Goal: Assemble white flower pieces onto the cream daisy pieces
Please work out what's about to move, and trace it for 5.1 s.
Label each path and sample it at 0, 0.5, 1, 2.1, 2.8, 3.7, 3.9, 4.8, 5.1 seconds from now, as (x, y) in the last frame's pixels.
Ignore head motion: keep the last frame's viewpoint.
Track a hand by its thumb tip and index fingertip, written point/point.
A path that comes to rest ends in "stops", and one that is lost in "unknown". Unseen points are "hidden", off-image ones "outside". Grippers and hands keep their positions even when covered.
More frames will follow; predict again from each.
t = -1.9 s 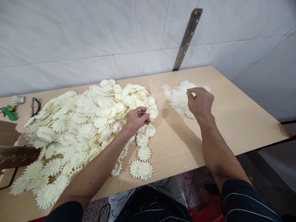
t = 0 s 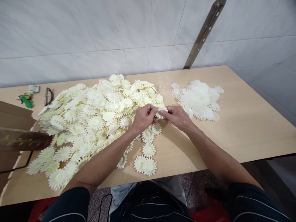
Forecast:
layered cream-white daisy piece: (161, 112) (163, 115) (161, 112) (165, 109) (175, 106) (154, 102) (156, 106) (156, 109) (158, 109)
left hand: (162, 106)/(157, 113) (167, 105)/(160, 113) (164, 104)/(157, 111) (152, 97)/(146, 107) (156, 97)/(147, 107) (157, 102)/(148, 102) (160, 110)/(152, 107) (160, 97)/(153, 109) (162, 102)/(155, 109)
right hand: (157, 110)/(166, 117) (158, 108)/(168, 118) (156, 117)/(162, 119) (163, 114)/(167, 116) (171, 102)/(180, 110) (158, 97)/(159, 106) (154, 109)/(160, 114) (155, 107)/(164, 117) (157, 109)/(163, 116)

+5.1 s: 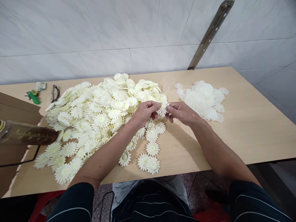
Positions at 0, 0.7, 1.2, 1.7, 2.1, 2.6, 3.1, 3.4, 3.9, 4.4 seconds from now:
layered cream-white daisy piece: (163, 109) (160, 103) (160, 102) (161, 102) (162, 103) (160, 103) (163, 102) (162, 105) (160, 103) (162, 109)
left hand: (167, 101)/(159, 108) (161, 98)/(156, 106) (161, 97)/(155, 106) (163, 99)/(157, 107) (161, 103)/(157, 104) (158, 103)/(154, 102) (159, 105)/(162, 102) (162, 102)/(160, 105) (160, 101)/(158, 103) (164, 106)/(163, 106)
right hand: (163, 108)/(167, 115) (158, 111)/(162, 108) (162, 106)/(163, 107) (160, 106)/(162, 106) (159, 106)/(164, 109) (159, 107)/(164, 110) (162, 104)/(165, 108) (160, 106)/(165, 110) (161, 105)/(164, 106) (158, 106)/(163, 108)

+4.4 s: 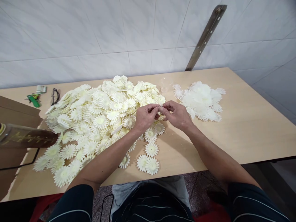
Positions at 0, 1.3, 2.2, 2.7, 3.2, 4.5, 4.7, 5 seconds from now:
layered cream-white daisy piece: (160, 110) (164, 104) (159, 109) (162, 108) (165, 105) (164, 107) (164, 108) (163, 109)
left hand: (162, 107)/(161, 107) (156, 107)/(157, 102) (159, 106)/(158, 110) (160, 108)/(159, 111) (163, 108)/(160, 108) (154, 104)/(155, 102) (157, 101)/(156, 102) (163, 105)/(158, 110)
right hand: (156, 107)/(161, 109) (167, 103)/(168, 108) (159, 108)/(163, 100) (161, 105)/(164, 110) (166, 104)/(171, 109) (162, 104)/(166, 111) (161, 105)/(166, 114) (157, 109)/(161, 114)

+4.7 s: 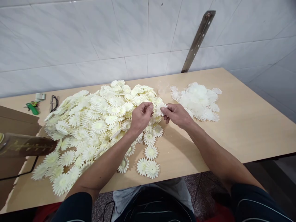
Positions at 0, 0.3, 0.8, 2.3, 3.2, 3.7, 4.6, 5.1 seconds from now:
layered cream-white daisy piece: (161, 110) (160, 111) (160, 113) (160, 112) (160, 112) (151, 107) (165, 108) (163, 112)
left hand: (154, 104)/(153, 105) (160, 108)/(156, 112) (155, 108)/(154, 112) (156, 113)/(162, 110) (147, 98)/(144, 103) (152, 102)/(150, 106) (155, 108)/(158, 109) (160, 105)/(159, 109)
right hand: (158, 108)/(164, 116) (154, 112)/(159, 116) (157, 111)/(166, 119) (156, 116)/(162, 117) (159, 116)/(166, 119) (184, 97)/(186, 99) (159, 107)/(165, 111) (158, 110)/(165, 117)

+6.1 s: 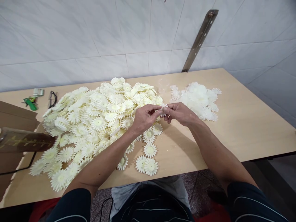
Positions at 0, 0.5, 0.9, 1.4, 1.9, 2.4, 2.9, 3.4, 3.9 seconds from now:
layered cream-white daisy piece: (163, 109) (161, 109) (159, 110) (162, 108) (157, 109) (156, 109) (156, 108) (158, 109) (160, 110)
left hand: (161, 110)/(163, 109) (159, 108)/(161, 109) (157, 105)/(157, 110) (146, 94)/(144, 102) (154, 97)/(149, 104) (155, 98)/(150, 105) (154, 99)/(151, 105) (153, 98)/(149, 105) (152, 107)/(155, 105)
right hand: (159, 110)/(163, 116) (158, 110)/(160, 115) (157, 111)/(161, 115) (160, 111)/(166, 116) (157, 111)/(162, 117) (156, 114)/(159, 117) (155, 111)/(160, 115) (159, 105)/(168, 114) (163, 106)/(166, 114)

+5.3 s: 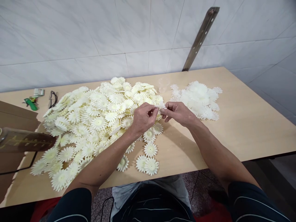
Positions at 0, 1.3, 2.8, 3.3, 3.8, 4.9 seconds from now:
layered cream-white daisy piece: (160, 107) (156, 108) (163, 108) (162, 106) (167, 106) hidden
left hand: (157, 109)/(158, 112) (157, 107)/(157, 108) (156, 109)/(162, 104) (147, 106)/(153, 101) (146, 106)/(152, 101) (161, 134)/(159, 131)
right hand: (157, 112)/(162, 114) (178, 89)/(177, 100) (161, 100)/(162, 113) (158, 105)/(164, 111) (163, 101)/(170, 111) unknown

